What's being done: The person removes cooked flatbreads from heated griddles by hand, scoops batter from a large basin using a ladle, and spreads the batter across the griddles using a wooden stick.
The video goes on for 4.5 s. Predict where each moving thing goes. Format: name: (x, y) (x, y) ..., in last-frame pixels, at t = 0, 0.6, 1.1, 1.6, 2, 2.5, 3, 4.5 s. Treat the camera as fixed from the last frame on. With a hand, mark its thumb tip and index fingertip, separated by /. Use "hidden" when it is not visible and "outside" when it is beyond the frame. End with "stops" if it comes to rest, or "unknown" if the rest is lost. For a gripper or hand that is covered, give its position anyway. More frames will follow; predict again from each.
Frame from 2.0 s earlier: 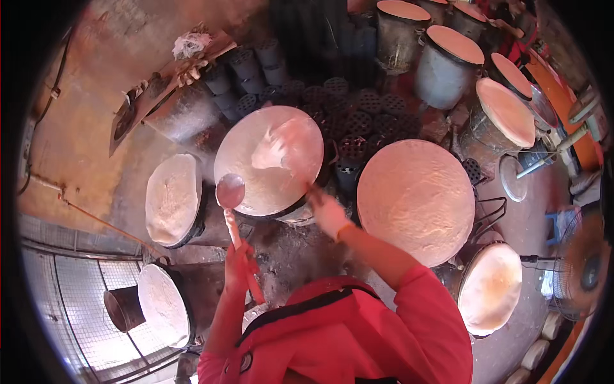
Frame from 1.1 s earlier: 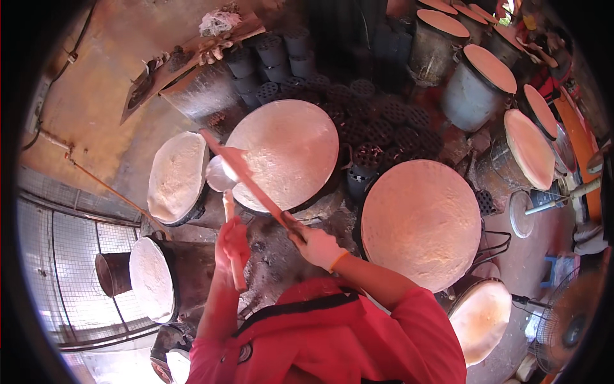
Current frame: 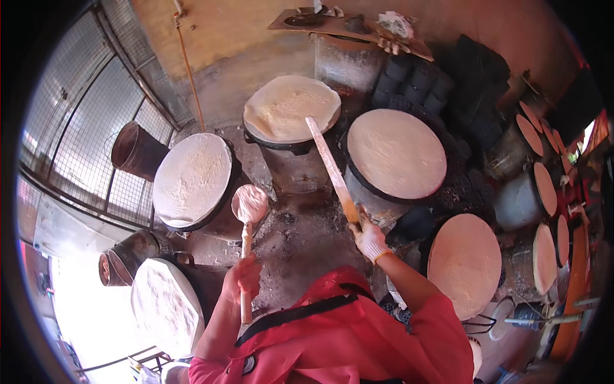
metal ladle with pale handle: (247, 244) (237, 206) (238, 135) (241, 154) (234, 190) (213, 246) (213, 303) (176, 381)
long flat wooden spreading stick: (333, 173) (314, 109) (319, 102) (314, 100) (316, 109) (302, 128) (198, 262) outside
large thin round flatbread: (167, 307) (167, 307) (167, 307) (167, 307) (167, 307) (167, 307) (167, 307) (212, 222)
left hand: (247, 256)/(248, 256) (238, 222)/(237, 222) (237, 154)/(243, 144) (239, 170)/(246, 158) (236, 206)/(241, 196) (224, 262)/(223, 257) (214, 306)/(219, 308) outside/(186, 383)
right hand: (354, 224)/(363, 204) (333, 138)/(331, 128) (337, 130)/(332, 120) (335, 126)/(330, 119) (337, 132)/(333, 124) (326, 154)/(327, 148) (256, 271)/(243, 253) (280, 215)/(282, 197)

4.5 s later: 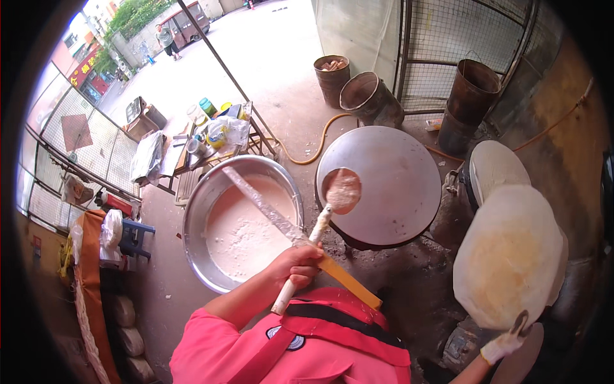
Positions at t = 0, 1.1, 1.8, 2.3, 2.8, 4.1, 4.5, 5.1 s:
metal ladle with pale handle: (318, 231) outside outside (462, 299) (519, 285) outside outside outside
long flat wooden spreading stick: (297, 236) outside outside (452, 301) (512, 296) (427, 379) outside outside
large thin round flatbread: (508, 257) outside outside outside outside outside hidden hidden
large thin round flatbread: (559, 264) (559, 264) (559, 264) (559, 264) (559, 264) outside outside outside
left hand: (318, 253)/(318, 248) outside outside (451, 304)/(456, 306) (510, 293)/(516, 294) (431, 374)/outside outside outside
right hand: (520, 326)/(528, 321) outside outside (498, 363)/(507, 363) (546, 301)/(551, 297) outside outside outside

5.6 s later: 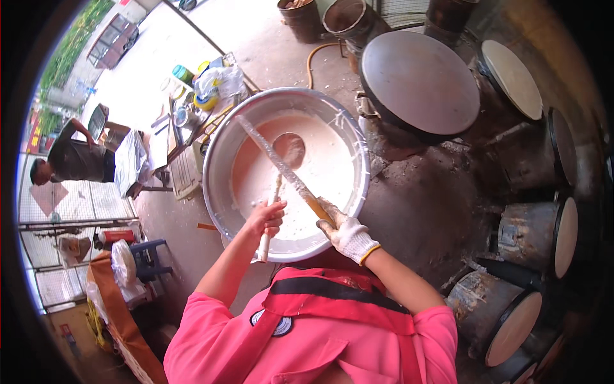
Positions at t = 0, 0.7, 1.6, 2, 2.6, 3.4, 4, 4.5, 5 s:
metal ladle with pale handle: (275, 190) (277, 204) (273, 159) (183, 154) (245, 193) (450, 56) (407, 33) (412, 48) (375, 32)
long flat wooden spreading stick: (288, 174) (298, 184) (326, 164) (304, 116) (370, 96) (473, 80) (453, 63) (458, 74) (437, 69)
left hand: (285, 208)/(279, 210) (287, 212)/(284, 213) (278, 157)/(275, 178) (221, 174)/(214, 165) (263, 209)/(258, 207) (456, 71)/(454, 69) (422, 59)/(414, 52) (423, 71)/(419, 66) (397, 58)/(390, 52)
right hand: (324, 227)/(325, 203) (329, 225)/(328, 212) (399, 232)/(386, 202) (404, 231)/(402, 192) (405, 185)/(402, 171) (487, 138)/(483, 138) (466, 101)/(461, 97) (467, 114)/(463, 108) (464, 114)/(460, 103)

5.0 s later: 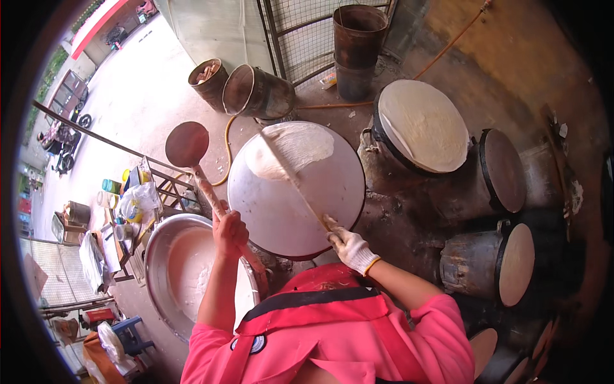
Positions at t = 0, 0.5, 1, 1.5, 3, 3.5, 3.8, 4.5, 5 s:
metal ladle with pale handle: (207, 190) (210, 221) (227, 266) (237, 290) (249, 282) (222, 315) (218, 327) (241, 319) (266, 315)
long flat wooden spreading stick: (297, 184) (298, 185) (305, 176) (299, 164) (364, 206) (292, 249) (324, 236) (346, 240) (353, 244)
left hand: (234, 213)/(227, 205) (239, 233)/(231, 230) (254, 267)/(247, 269) (257, 281)/(251, 285) (265, 276)/(260, 279) (240, 313)/(235, 314) (233, 326)/(229, 327) (260, 320)/(254, 320) (284, 313)/(280, 313)
right hand: (330, 233)/(329, 216) (347, 216)/(339, 202) (354, 192)/(341, 184) (349, 175)/(336, 173) (424, 186)/(409, 186) (342, 276)/(335, 264) (349, 287)/(348, 270) (379, 277)/(373, 258) (402, 262)/(395, 247)

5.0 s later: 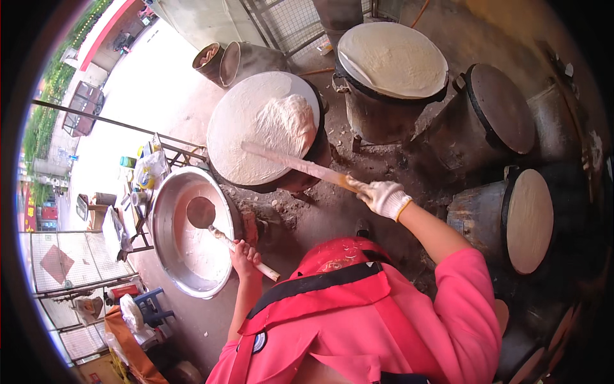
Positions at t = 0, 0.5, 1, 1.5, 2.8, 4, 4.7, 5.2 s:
metal ladle with pale handle: (224, 239) (238, 227) (232, 189) (239, 164) (208, 294) (208, 244) (147, 246) (155, 270)
long flat wooden spreading stick: (302, 166) (280, 88) (298, 89) (301, 125) (255, 148) (209, 233) (170, 234) (152, 172)
left hand: (242, 240)/(238, 240) (256, 233)/(251, 231) (253, 189)/(251, 191) (250, 166)/(248, 168) (215, 290)/(213, 293) (214, 245)/(212, 247) (151, 244)/(149, 246) (161, 270)/(160, 276)
right hand: (362, 189)/(353, 171) (307, 115)/(307, 104) (333, 131)/(335, 134) (333, 163)/(330, 158) (299, 180)/(290, 168) (231, 245)/(232, 239) (220, 243)/(204, 229) (204, 224)/(199, 203)

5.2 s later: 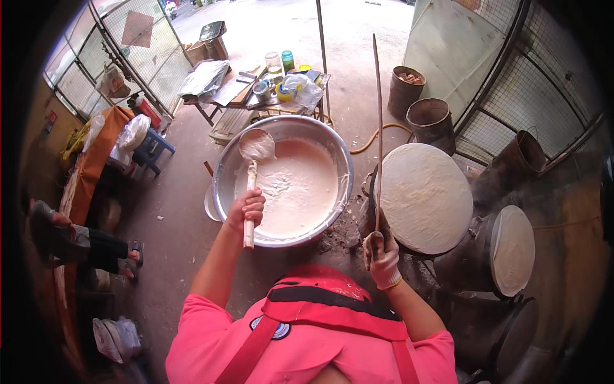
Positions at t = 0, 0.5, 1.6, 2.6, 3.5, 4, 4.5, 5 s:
metal ladle with pale handle: (251, 182) (267, 193) (532, 352) (547, 323) (547, 326) (560, 328) (558, 306) (546, 286)
long flat wooden spreading stick: (380, 144) (371, 181) (497, 372) (526, 350) (518, 359) (526, 350) (524, 355) (528, 347)
left hand: (255, 190)/(250, 194) (268, 219)/(266, 213) (526, 353)/(528, 353) (540, 327)/(541, 326) (542, 328)/(541, 329) (552, 332)/(552, 332) (549, 313)/(550, 313) (539, 295)/(540, 293)
right hand: (373, 236)/(378, 212) (359, 260)/(365, 245) (470, 381)/(470, 376) (513, 352)/(512, 349) (511, 360)/(509, 358) (510, 363)/(509, 360) stops

